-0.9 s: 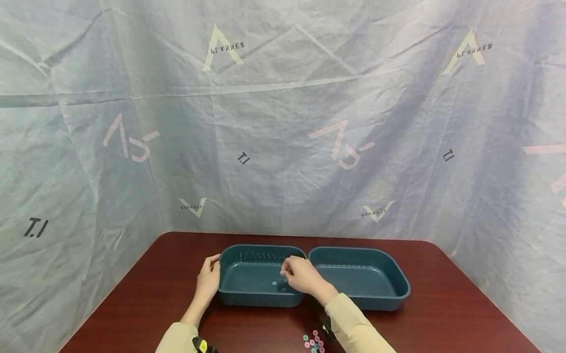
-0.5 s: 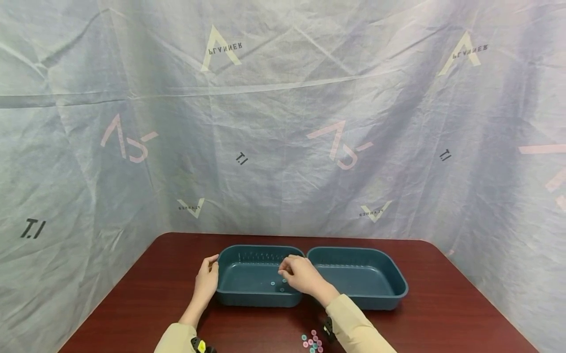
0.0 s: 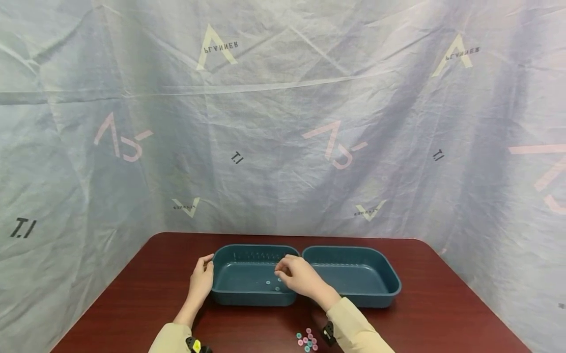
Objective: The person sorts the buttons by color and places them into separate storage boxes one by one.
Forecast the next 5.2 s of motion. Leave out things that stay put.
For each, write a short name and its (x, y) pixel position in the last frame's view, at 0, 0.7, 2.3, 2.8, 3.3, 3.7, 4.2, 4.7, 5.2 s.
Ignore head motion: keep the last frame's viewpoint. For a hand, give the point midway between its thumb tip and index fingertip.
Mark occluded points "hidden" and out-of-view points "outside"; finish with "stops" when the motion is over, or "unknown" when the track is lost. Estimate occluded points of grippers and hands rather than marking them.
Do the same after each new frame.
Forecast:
right hand: (276, 275) (280, 286) (288, 309) (289, 316) (291, 319) (294, 327) (299, 331) stops

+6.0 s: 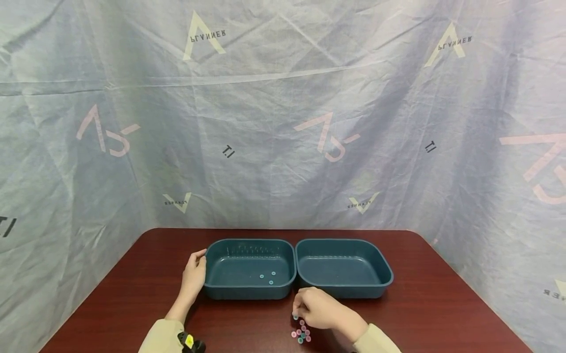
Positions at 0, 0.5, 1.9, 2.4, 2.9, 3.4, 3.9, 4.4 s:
teal button: (295, 317) (289, 307) (274, 283) (271, 277) (266, 270) (261, 268) (258, 267) (254, 267)
right hand: (296, 315) (290, 306) (275, 281) (272, 276) (267, 270) (263, 267) (258, 266) (255, 265)

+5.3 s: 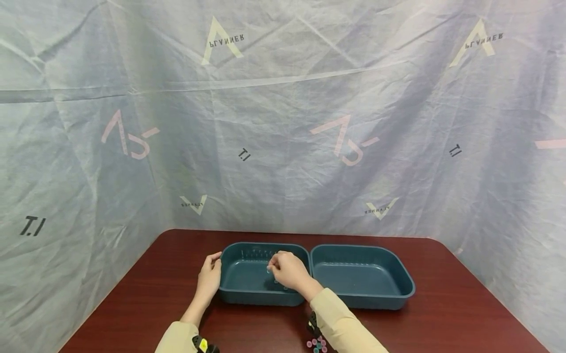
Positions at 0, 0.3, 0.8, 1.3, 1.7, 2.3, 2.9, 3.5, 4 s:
right hand: (269, 269) (268, 269) (275, 270) (283, 277) (290, 283) (295, 297) (302, 309) (306, 322) (311, 332)

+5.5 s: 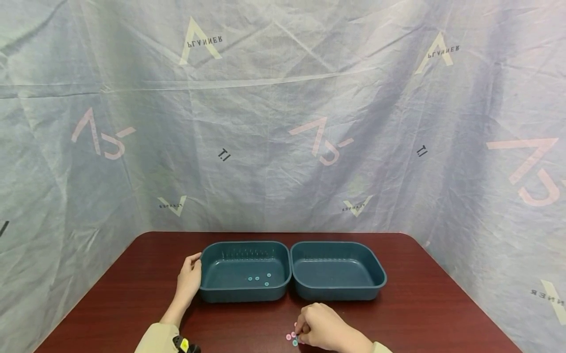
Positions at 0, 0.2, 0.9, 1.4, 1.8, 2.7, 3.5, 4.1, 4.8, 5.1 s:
teal button: (298, 338) (298, 338) (298, 338) (298, 336) (298, 331) (298, 306) (290, 284) (284, 273) (278, 267) (275, 264)
right hand: (298, 340) (298, 340) (298, 340) (304, 334) (299, 328) (301, 305) (293, 283) (288, 272) (281, 266) (279, 264)

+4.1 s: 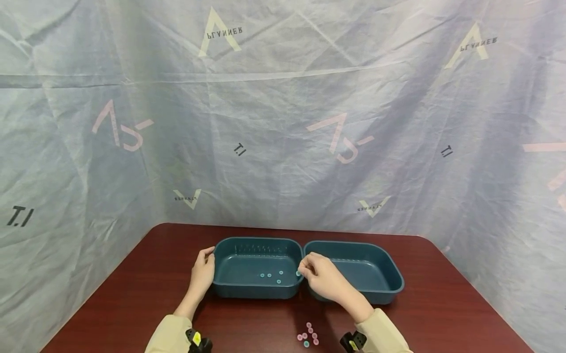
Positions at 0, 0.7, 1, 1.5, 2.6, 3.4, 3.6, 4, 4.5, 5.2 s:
teal button: (298, 274) (292, 267) (289, 264) (286, 261) (280, 257) (274, 268) stops
right hand: (302, 272) (295, 266) (293, 263) (290, 261) (282, 258) (277, 256) (277, 256) (276, 257) (282, 264) (289, 281)

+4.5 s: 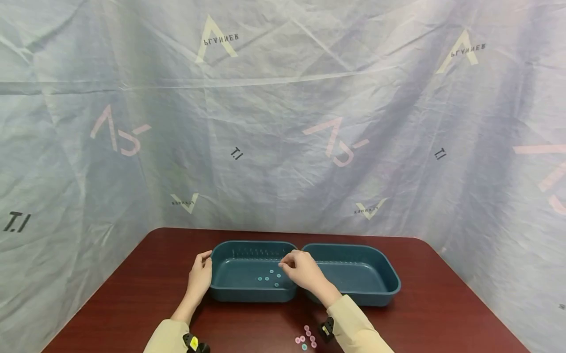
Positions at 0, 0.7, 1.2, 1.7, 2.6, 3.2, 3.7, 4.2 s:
right hand: (280, 267) (286, 283) (290, 299) (296, 310) (302, 325) (302, 336) (304, 347) (303, 348)

